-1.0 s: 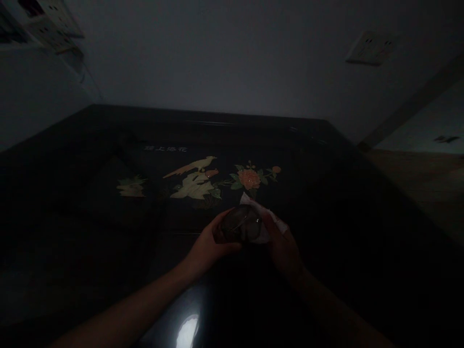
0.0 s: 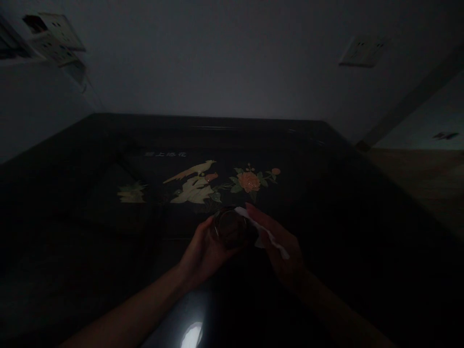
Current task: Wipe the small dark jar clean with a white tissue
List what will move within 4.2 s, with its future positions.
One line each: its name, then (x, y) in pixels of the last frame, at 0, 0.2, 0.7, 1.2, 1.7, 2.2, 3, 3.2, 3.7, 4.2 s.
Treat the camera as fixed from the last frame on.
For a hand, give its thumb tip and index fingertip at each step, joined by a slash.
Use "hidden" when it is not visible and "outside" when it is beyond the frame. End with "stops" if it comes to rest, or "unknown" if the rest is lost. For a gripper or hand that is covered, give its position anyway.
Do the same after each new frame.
small dark glass jar: (233, 228) (225, 227) (221, 222) (221, 227) (222, 231) (223, 221) (227, 228) (227, 229) (225, 231) (222, 223)
white tissue: (260, 231) (241, 228) (231, 238) (237, 231) (237, 232) (234, 236) (239, 233) (240, 233) (239, 232) (237, 236)
left hand: (218, 215)/(234, 213) (215, 214)/(231, 213) (209, 208)/(235, 217) unknown
right hand: (260, 233)/(246, 212) (253, 243)/(234, 221) (243, 259)/(219, 240) (240, 252)/(224, 227) (249, 244)/(232, 221) (245, 254)/(227, 232) (246, 249)/(230, 224) stops

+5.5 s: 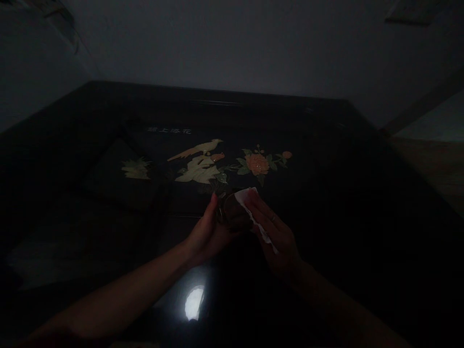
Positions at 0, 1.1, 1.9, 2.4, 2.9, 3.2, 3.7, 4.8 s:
small dark glass jar: (233, 209) (232, 201) (241, 211) (230, 199) (238, 208) (243, 211) (231, 200) (244, 212)
white tissue: (252, 213) (243, 214) (267, 214) (245, 213) (251, 212) (268, 212) (250, 215) (261, 214)
left hand: (221, 191)/(246, 191) (219, 188)/(246, 191) (227, 195)/(249, 193) (215, 188)/(245, 191) (235, 206)/(241, 192) (228, 197)/(246, 190) (216, 189)/(240, 189) (234, 198)/(254, 193)
right hand: (258, 227)/(248, 201) (252, 235)/(234, 209) (265, 221)/(255, 194) (254, 236)/(239, 212) (257, 231)/(245, 205) (265, 219)/(258, 192) (257, 230)/(244, 206) (262, 220)/(255, 194)

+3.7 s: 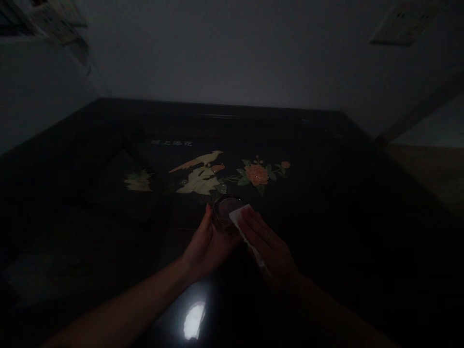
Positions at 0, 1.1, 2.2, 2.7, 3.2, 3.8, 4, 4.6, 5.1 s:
small dark glass jar: (228, 214) (241, 227) (229, 215) (236, 231) (233, 222) (230, 214) (233, 221) (231, 217) (229, 213)
white tissue: (246, 230) (258, 229) (242, 228) (255, 231) (245, 231) (243, 228) (248, 228) (242, 231) (241, 231)
left hand: (214, 203)/(237, 203) (231, 213)/(251, 207) (215, 203)/(238, 205) (228, 211)/(251, 215) unknown
right hand: (254, 246)/(240, 222) (259, 235)/(251, 210) (253, 251)/(232, 228) (259, 239)/(251, 215) (252, 253)/(234, 228) (255, 250)/(234, 227) (258, 244)/(243, 219) (249, 255)/(229, 230) (251, 252)/(230, 230)

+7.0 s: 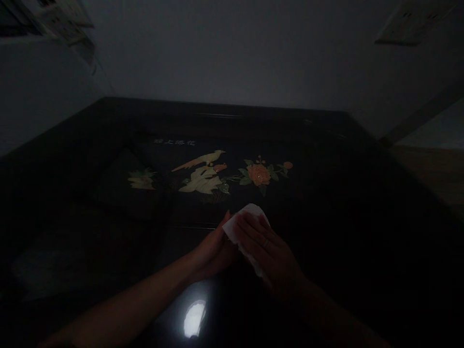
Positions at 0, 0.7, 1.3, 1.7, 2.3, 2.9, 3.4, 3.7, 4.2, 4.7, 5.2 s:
small dark glass jar: hidden (234, 221) (232, 212) (242, 218) (272, 191) (302, 181) (302, 182) (302, 181) (301, 183) (306, 185) (306, 185)
white tissue: (246, 230) (250, 224) (243, 226) (274, 216) (305, 230) (302, 236) (301, 233) (302, 228) (310, 225) (312, 221) (288, 215)
left hand: (235, 211)/(256, 222) (226, 204)/(248, 207) (224, 203)/(247, 207) (228, 207)/(243, 203) (283, 201)/(268, 167) (305, 195)/(300, 161) (304, 197)/(299, 162) (303, 197)/(298, 162) (298, 196)/(297, 163) (293, 190)/(292, 166) (279, 206)/(272, 206)
right hand: (252, 253)/(234, 228) (259, 242)/(243, 217) (252, 248)/(231, 227) (279, 218)/(262, 201) (317, 210)/(305, 208) (309, 214)/(299, 211) (308, 211)/(298, 210) (312, 209)/(303, 208) (325, 206)/(308, 204) (330, 203)/(315, 202) (303, 218)/(291, 212)

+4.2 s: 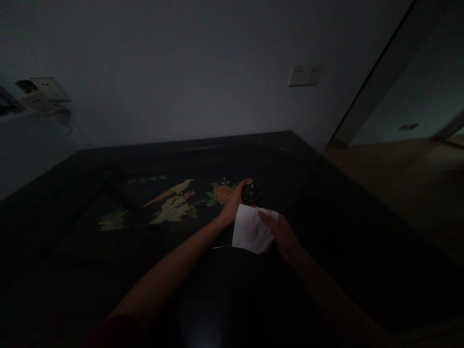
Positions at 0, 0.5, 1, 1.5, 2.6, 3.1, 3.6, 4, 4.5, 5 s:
white tissue: (254, 229) (255, 225) (237, 225) (235, 233) (241, 232) (242, 231) (240, 233) (241, 232) (262, 239) (265, 232)
left hand: (254, 207)/(248, 180) (242, 203)/(239, 183) (229, 219)/(227, 220) (227, 217)/(226, 219) (234, 226)/(243, 227) (226, 216)/(239, 226) (232, 221)/(234, 229) (226, 216)/(233, 231) (249, 259)/(260, 238) (259, 264)/(264, 234)
right hand: (257, 211)/(255, 212) (261, 208)/(259, 209) (244, 224)/(242, 222) (244, 231)/(244, 229) (262, 232)/(250, 234) (266, 234)/(246, 232) (255, 221)/(247, 213) (244, 229)/(252, 235) (262, 232)/(266, 236) (267, 226)/(269, 225)

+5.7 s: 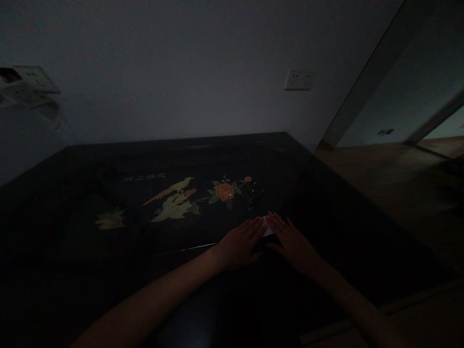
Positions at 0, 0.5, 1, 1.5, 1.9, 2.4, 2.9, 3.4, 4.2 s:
white tissue: (265, 226) (265, 226) (264, 224) (262, 224) (262, 225) (266, 224) (268, 222) (266, 220) (260, 218)
left hand: (264, 257)/(268, 227) (262, 264)/(266, 227) (260, 258)/(262, 224) (258, 258)/(262, 228) (258, 259)/(263, 230) (256, 256)/(261, 230) (256, 251)/(261, 226) (259, 255)/(262, 228) (221, 246)/(213, 263)
right hand: (266, 243)/(264, 221) (268, 247)/(268, 218) (267, 242)/(267, 216) (262, 248)/(261, 220) (264, 246)/(263, 219) (273, 219)/(269, 209) (273, 213)/(274, 213) (271, 211)/(272, 211) (225, 232)/(229, 255)

